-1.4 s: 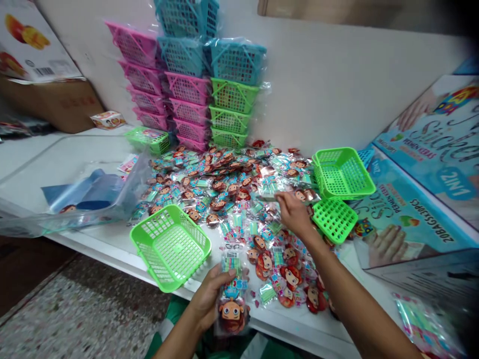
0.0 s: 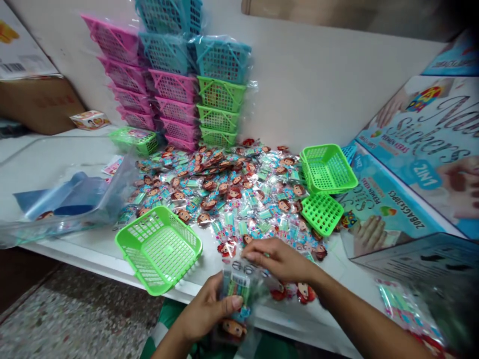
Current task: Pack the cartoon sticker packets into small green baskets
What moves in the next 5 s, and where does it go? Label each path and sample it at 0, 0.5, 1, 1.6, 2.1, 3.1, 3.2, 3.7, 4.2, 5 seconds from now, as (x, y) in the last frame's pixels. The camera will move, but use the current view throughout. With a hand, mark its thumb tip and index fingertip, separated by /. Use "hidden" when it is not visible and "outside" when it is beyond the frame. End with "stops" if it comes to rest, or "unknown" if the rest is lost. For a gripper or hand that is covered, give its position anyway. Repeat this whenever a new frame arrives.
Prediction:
bunch of cartoon sticker packets: (237, 304) (226, 305) (221, 295) (237, 315) (226, 311) (226, 335) (224, 332) (224, 321) (214, 325) (208, 327)
left hand: (240, 298)/(245, 284) (227, 280)/(233, 270) (220, 274)/(224, 258) (235, 317)/(246, 280) (226, 292)/(231, 274) (220, 310)/(225, 288) (218, 310)/(222, 286) (217, 300)/(219, 291) (206, 305)/(210, 285) (204, 300)/(209, 291)
right hand: (254, 248)/(245, 251) (280, 214)/(271, 206) (246, 214)/(251, 207) (276, 299)/(275, 299) (251, 211)/(245, 209) (246, 239)/(254, 226) (253, 233)/(256, 221) (240, 275)/(237, 267) (232, 271)/(236, 280) (247, 227)/(249, 230)

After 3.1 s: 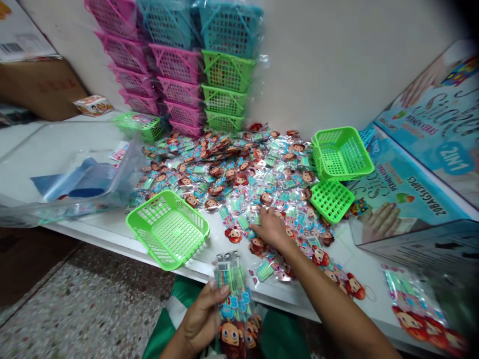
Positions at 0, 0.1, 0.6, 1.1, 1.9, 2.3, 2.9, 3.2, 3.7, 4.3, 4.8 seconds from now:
bunch of cartoon sticker packets: (235, 307) (233, 305) (233, 295) (223, 298) (218, 299) (231, 292) (220, 302) (223, 302) (228, 302) (229, 290) (230, 293)
left hand: (230, 286)/(233, 267) (228, 285)/(231, 265) (226, 277)/(228, 269) (215, 281)/(218, 263) (214, 276)/(219, 269) (218, 271)/(223, 263) (216, 280)/(225, 264) (218, 278)/(230, 266) (221, 279)/(230, 270) (222, 277)/(229, 265) (224, 278)/(234, 269)
right hand: (253, 223)/(261, 212) (261, 218)/(263, 206) (248, 255)/(244, 248) (240, 252)/(243, 261) (255, 211)/(257, 215) (246, 249)/(243, 248) (235, 208)/(241, 200) (252, 193)/(254, 199) (241, 275)/(243, 289) (252, 186)/(254, 180) (268, 186)/(271, 185)

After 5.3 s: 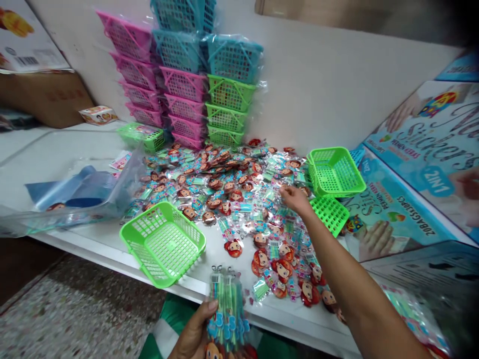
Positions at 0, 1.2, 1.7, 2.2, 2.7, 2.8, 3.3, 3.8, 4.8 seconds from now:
cartoon sticker packet: hidden hidden hidden hidden hidden (253, 220) (259, 284) hidden hidden
left hand: (222, 300)/(234, 292) (224, 304)/(239, 297) (221, 307)/(231, 289) (220, 309)/(233, 293) (220, 310)/(231, 294) (220, 311)/(230, 292) (218, 308)/(233, 296) (222, 308)/(236, 293) (221, 311)/(235, 295)
right hand: (275, 190)/(277, 190) (271, 223)/(281, 225) (259, 216)/(267, 218) (269, 223)/(277, 226) (253, 226)/(261, 224) (254, 215)/(264, 205) (261, 266)/(261, 272) (259, 202)/(267, 197) (249, 232)/(243, 228)

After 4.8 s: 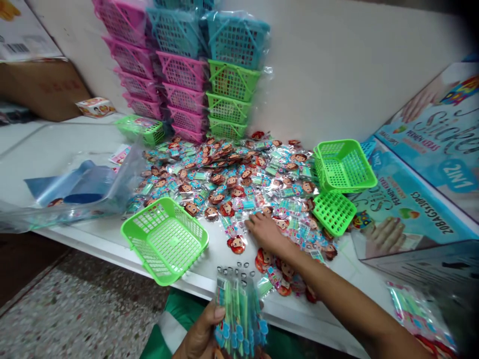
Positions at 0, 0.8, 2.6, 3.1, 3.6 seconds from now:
bunch of cartoon sticker packets: (239, 317) (237, 314) (236, 308) (239, 313) (237, 312)
left hand: (226, 310)/(240, 294) (225, 314)/(240, 292) (222, 321)/(237, 291) (222, 326)/(235, 307) (221, 320)/(236, 305)
right hand: (254, 229)/(246, 225) (255, 287)/(256, 298) (273, 179)/(267, 173) (259, 310)/(252, 309) (294, 202)/(285, 198)

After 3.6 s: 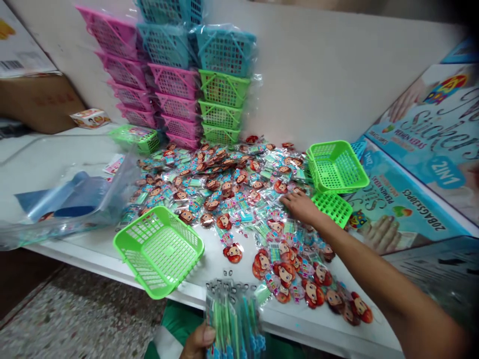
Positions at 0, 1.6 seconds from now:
right hand: (290, 204)/(281, 201) (271, 204)/(270, 208)

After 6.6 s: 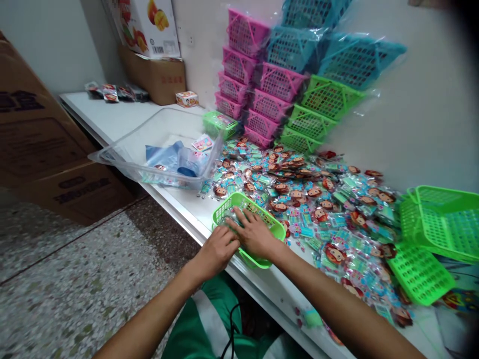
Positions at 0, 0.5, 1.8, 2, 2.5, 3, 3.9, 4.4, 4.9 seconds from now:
bunch of cartoon sticker packets: (241, 223) (253, 220) stops
small green basket: (249, 230) (249, 233) (249, 233) (250, 231) (250, 234) (236, 216) (232, 213) stops
pile of cartoon sticker packets: (314, 200) (314, 200) (317, 199) (319, 203) (325, 195) (315, 202) (321, 204) (309, 206) (322, 205)
small green basket: (447, 221) (447, 221) (447, 221) (447, 221) (447, 221) (447, 221) (447, 221) outside outside
left hand: (237, 246)/(239, 249) (212, 209)/(210, 189) (209, 226)/(207, 202) (241, 257)/(241, 235) (241, 257)/(236, 243) (222, 234)/(225, 222) (241, 263)/(251, 245) (313, 296)/(315, 264) (321, 282)/(314, 257)
right hand: (238, 238)/(226, 220) (250, 199)/(243, 190) (306, 183)/(304, 177) (338, 183)/(341, 178) (238, 200)/(231, 190) (348, 206)/(342, 196) (301, 222)/(291, 210) (371, 216)/(367, 204) (323, 237)/(321, 225)

